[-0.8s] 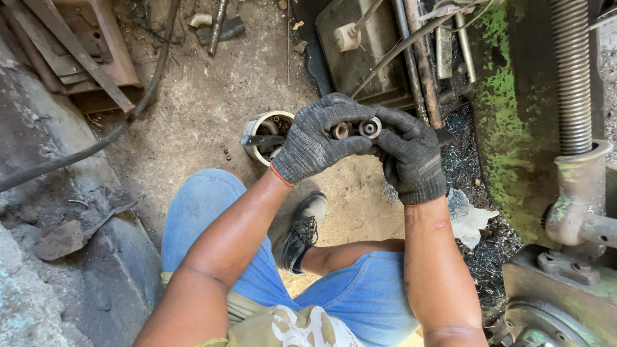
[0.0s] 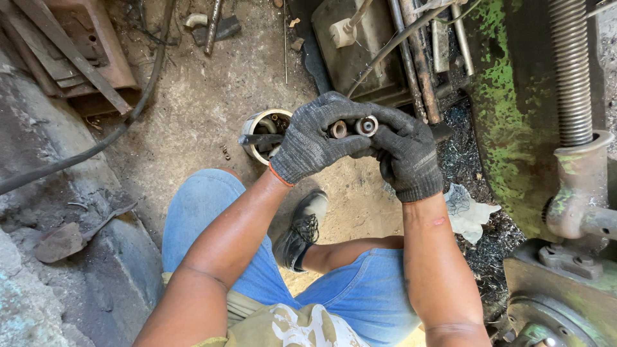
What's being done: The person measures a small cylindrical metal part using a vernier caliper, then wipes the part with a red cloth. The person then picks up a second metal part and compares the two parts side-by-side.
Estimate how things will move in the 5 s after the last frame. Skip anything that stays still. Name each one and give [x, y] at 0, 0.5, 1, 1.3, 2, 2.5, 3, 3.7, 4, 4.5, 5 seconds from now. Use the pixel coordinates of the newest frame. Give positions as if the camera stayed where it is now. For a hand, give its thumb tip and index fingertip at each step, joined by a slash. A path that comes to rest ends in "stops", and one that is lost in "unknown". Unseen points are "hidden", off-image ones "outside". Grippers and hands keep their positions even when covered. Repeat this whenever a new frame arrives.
left hand: [371, 144]/[370, 111] [371, 139]/[370, 111] [371, 141]/[371, 114] [370, 143]/[369, 114] [366, 141]/[367, 112] [360, 144]/[360, 122] [364, 142]/[361, 116] [360, 127]/[354, 142] [359, 128]/[351, 144] [356, 119]/[355, 134] [362, 129]/[359, 128]
right hand: [369, 127]/[367, 108] [381, 131]/[385, 111] [372, 137]/[379, 114] [370, 138]/[377, 114] [369, 138]/[375, 113] [362, 139]/[363, 129] [366, 130]/[360, 129] [367, 118]/[356, 134] [361, 127]/[350, 137] [379, 120]/[355, 120] [385, 122]/[360, 111]

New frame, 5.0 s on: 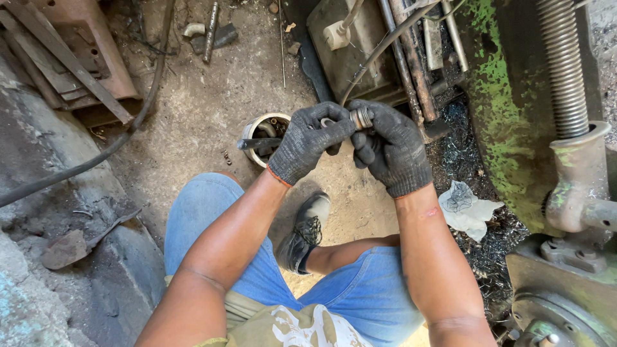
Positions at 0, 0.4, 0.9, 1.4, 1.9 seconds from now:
left hand: [355, 129]/[352, 128] [355, 124]/[351, 115] [360, 136]/[354, 122] [351, 135]/[351, 112] [356, 134]/[354, 119]
right hand: [378, 121]/[355, 112] [372, 119]/[364, 101] [365, 124]/[362, 106] [363, 132]/[362, 105] [367, 124]/[362, 103]

